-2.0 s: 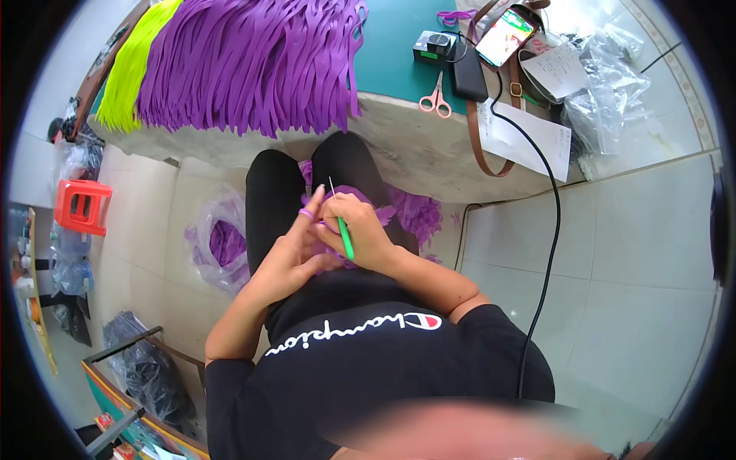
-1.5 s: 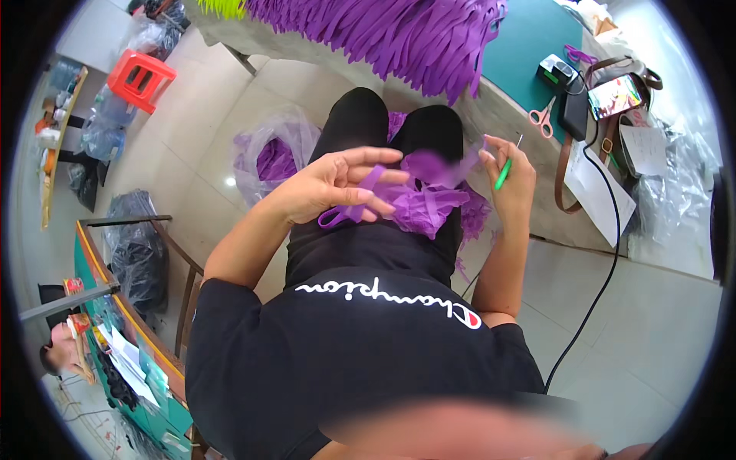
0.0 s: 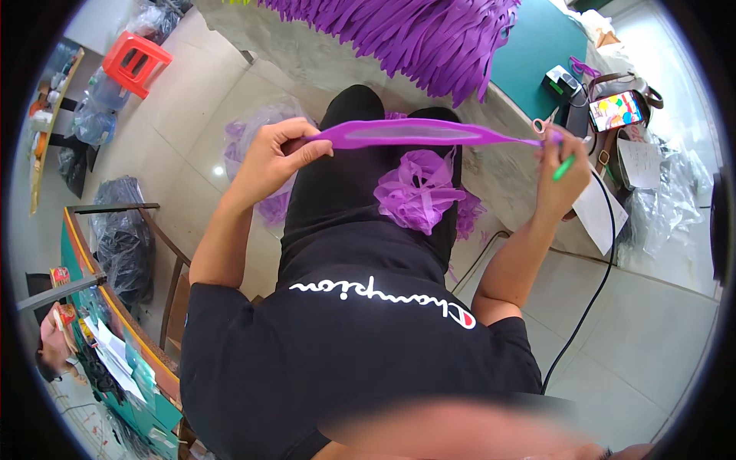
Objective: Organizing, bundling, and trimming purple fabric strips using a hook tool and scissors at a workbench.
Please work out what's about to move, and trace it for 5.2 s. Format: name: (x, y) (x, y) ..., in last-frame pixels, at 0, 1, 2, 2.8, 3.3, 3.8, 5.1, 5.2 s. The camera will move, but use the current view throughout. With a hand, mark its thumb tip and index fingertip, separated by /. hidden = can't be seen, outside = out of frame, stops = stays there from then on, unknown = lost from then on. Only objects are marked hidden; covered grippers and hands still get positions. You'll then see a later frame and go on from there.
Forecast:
green-handled hook tool: (563, 168) (470, 201) (490, 190) (517, 192) (479, 204) (444, 196) (513, 211) (492, 207)
slotted purple fabric strip: (408, 132) (428, 169) (418, 155) (417, 154) (426, 157) (402, 142) (379, 128) (375, 138)
left hand: (325, 150)/(325, 148) (413, 174)/(419, 169) (424, 171)/(430, 160) (425, 173)/(425, 161) (413, 161)/(416, 168) (409, 159)/(415, 148) (291, 88)/(294, 79) (323, 94)/(334, 86)
right hand: (561, 130)/(567, 160) (451, 173)/(446, 184) (465, 177)/(462, 173) (492, 176)/(479, 172) (473, 163)/(471, 166) (416, 163)/(431, 145) (510, 185)/(503, 188) (485, 180)/(480, 186)

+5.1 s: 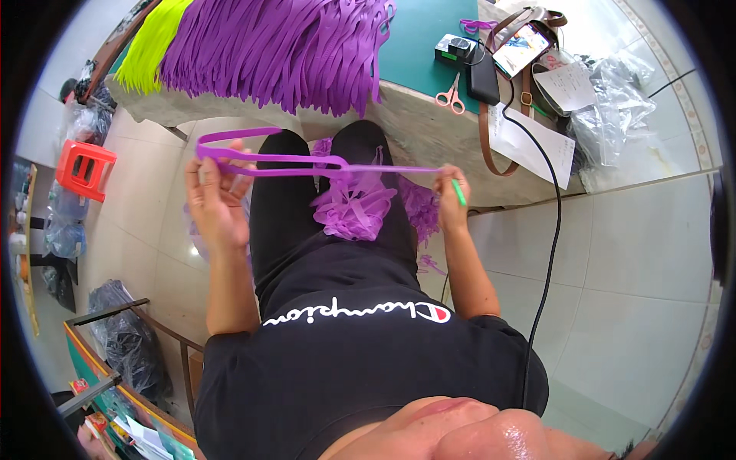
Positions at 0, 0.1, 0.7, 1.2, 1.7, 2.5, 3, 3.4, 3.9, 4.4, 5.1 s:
green-handled hook tool: (458, 191) (432, 195) (391, 208) (396, 208) (426, 189) (388, 196) (389, 203) (390, 199) (371, 226) (379, 216) (403, 179)
slotted purple fabric strip: (293, 167) (291, 177) (317, 167) (340, 187) (334, 179) (330, 178) (332, 178) (331, 178) (324, 178) (324, 179) (329, 185)
left hand: (204, 162)/(206, 153) (228, 159)/(237, 148) (283, 171)/(313, 142) (295, 176)/(341, 175) (341, 197)/(350, 173) (335, 200)/(334, 185) (331, 198)/(338, 188) (329, 200)/(337, 188) (329, 198)/(333, 184) (320, 187)/(326, 192) (329, 195)/(331, 178)
right hand: (446, 168)/(440, 173) (415, 174)/(413, 181) (348, 176)/(373, 187) (350, 171)/(380, 186) (400, 158)/(404, 162) (349, 176)/(359, 168) (352, 185)/(361, 176) (351, 188)/(361, 175) (337, 202)/(349, 192) (345, 198)/(347, 197) (371, 177)/(360, 180)

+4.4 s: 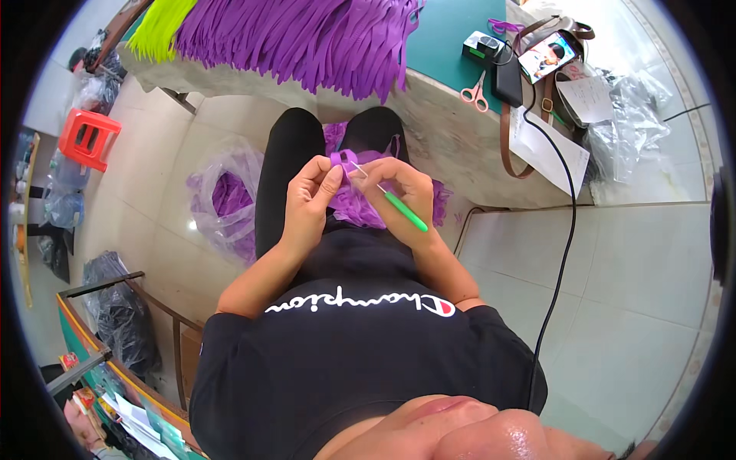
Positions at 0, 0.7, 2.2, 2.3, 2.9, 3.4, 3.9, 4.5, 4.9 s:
green-handled hook tool: (398, 205) (428, 170) (461, 191) (485, 184) (441, 148) outside (464, 37) (527, 194) (578, 113)
slotted purple fabric strip: (344, 162) (351, 168) (339, 187) (340, 182) (335, 166) (365, 9) hidden hidden hidden
crumpled purple fabric sheet: (358, 202) (358, 202) (358, 202) (358, 202) (358, 202) (358, 202) (366, 186) (367, 195) (373, 190)
small purple fabric scrap: hidden hidden (402, 160) (430, 157) hidden hidden hidden hidden hidden
left hand: (339, 169)/(345, 175) (350, 178)/(353, 162) (361, 190)/(363, 172) (354, 185)/(356, 168) (281, 168)/(288, 155) (314, 65)/(318, 56) (335, 172)/(338, 165) (356, 195)/(352, 183) (360, 192)/(360, 182)
right hand: (364, 183)/(367, 182) (397, 164)/(383, 166) (434, 143)/(453, 163) (470, 140)/(484, 160) (401, 158)/(425, 153) outside (426, 12)/(448, 25) (497, 185)/(514, 191) (560, 78)/(568, 92)

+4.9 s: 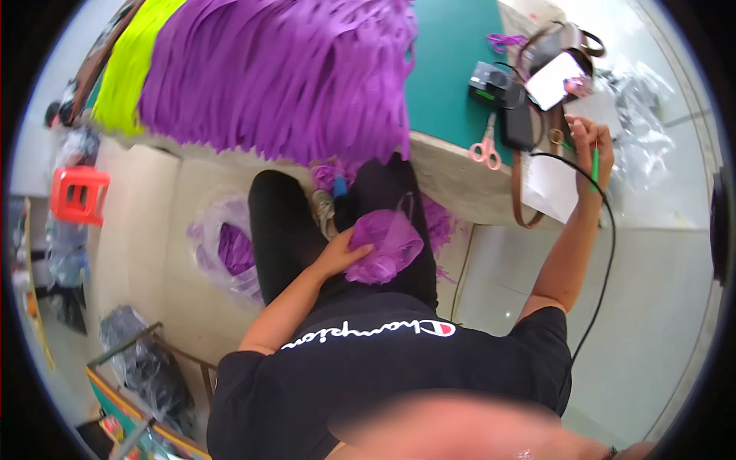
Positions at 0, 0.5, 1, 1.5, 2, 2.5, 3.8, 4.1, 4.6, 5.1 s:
green-handled hook tool: (595, 164) (554, 273) (504, 158) (502, 155) (498, 169) (393, 168) (397, 108) (406, 102) (479, 121) (563, 230)
crumpled purple fabric sheet: (384, 245) (369, 241) stops
pink scissors: (486, 146) (486, 146) (488, 145) (488, 145) (489, 152) (378, 135) (371, 89) (382, 78) (466, 131) (469, 129)
thin purple fabric strip: hidden hidden hidden hidden (328, 88) (337, 90) (338, 97) (343, 93) (337, 124) (337, 124)
left hand: (371, 251)/(368, 235) (344, 226)/(339, 216) (317, 119)/(308, 105) (311, 117)/(306, 108) (309, 119)/(307, 103) (317, 110)/(314, 99) (326, 99)/(329, 97) (325, 101)/(329, 97) (330, 188)/(329, 172) (368, 234)/(354, 214)
right hand: (579, 124)/(585, 139) (576, 241)/(577, 220) (499, 148)/(504, 149) (490, 148)/(501, 147) (487, 167)/(496, 154) (385, 148)/(389, 129) (401, 94)/(379, 74) (404, 85)/(391, 65) (472, 132)/(477, 118) (554, 230)/(552, 225)

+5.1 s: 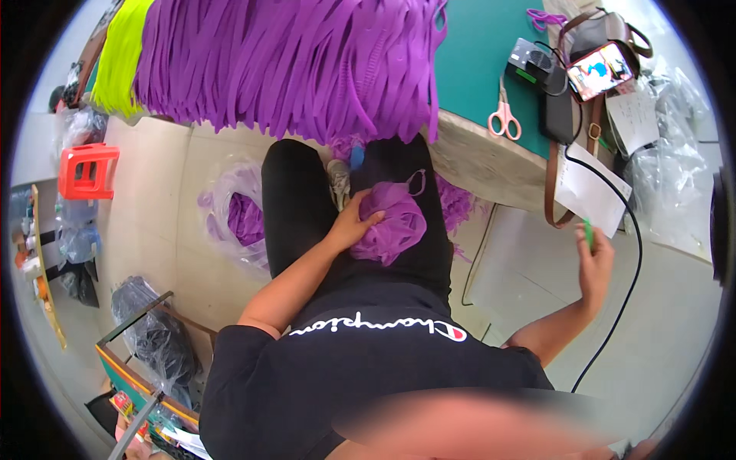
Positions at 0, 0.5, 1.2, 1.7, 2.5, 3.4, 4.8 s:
green-handled hook tool: (589, 236) (536, 223) (458, 206) (450, 199) (464, 224) (475, 234) (505, 254)
crumpled purple fabric sheet: (389, 222) (384, 220) (396, 223) (415, 252) (431, 357) (456, 391) (454, 319)
left hand: (383, 214)/(369, 190) (372, 206)/(365, 188) (382, 200)/(387, 187) (394, 271)/(399, 217) (352, 275)/(368, 217) (245, 235)/(410, 260) (408, 349)/(442, 285)
right hand: (580, 234)/(579, 227) (613, 113)/(615, 80) (456, 217)/(455, 213) (450, 204)/(438, 214) (493, 211)/(445, 184) (445, 260)/(434, 195) (492, 258)/(493, 258)

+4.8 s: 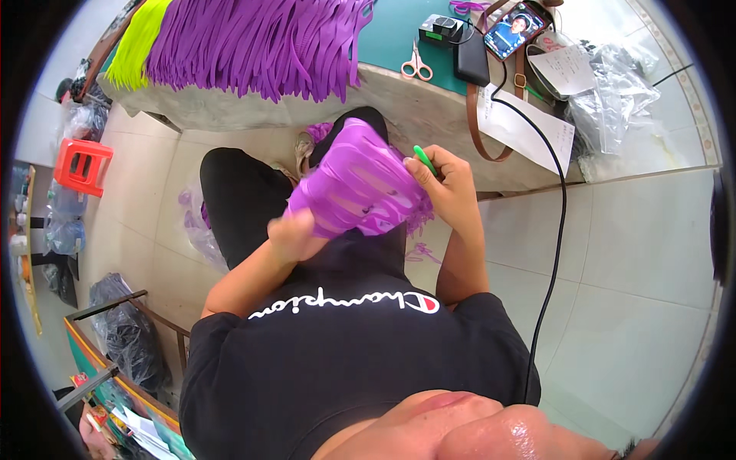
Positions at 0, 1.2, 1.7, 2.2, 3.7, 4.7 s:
green-handled hook tool: (424, 160) (425, 149) (415, 171) (410, 173) (392, 155) (433, 182)
crumpled purple fabric sheet: (357, 184) (349, 184) (335, 195) stops
left hand: (313, 220)/(352, 172) (337, 189)/(359, 168) (345, 178)/(351, 163) (341, 176)/(345, 161) (335, 173)/(343, 159) (341, 172)/(343, 168)
right hand: (409, 160)/(416, 169) (405, 154)/(405, 160) (400, 163)/(386, 166) (398, 165)/(381, 164) (355, 173)/(384, 177) (428, 173)/(404, 183)

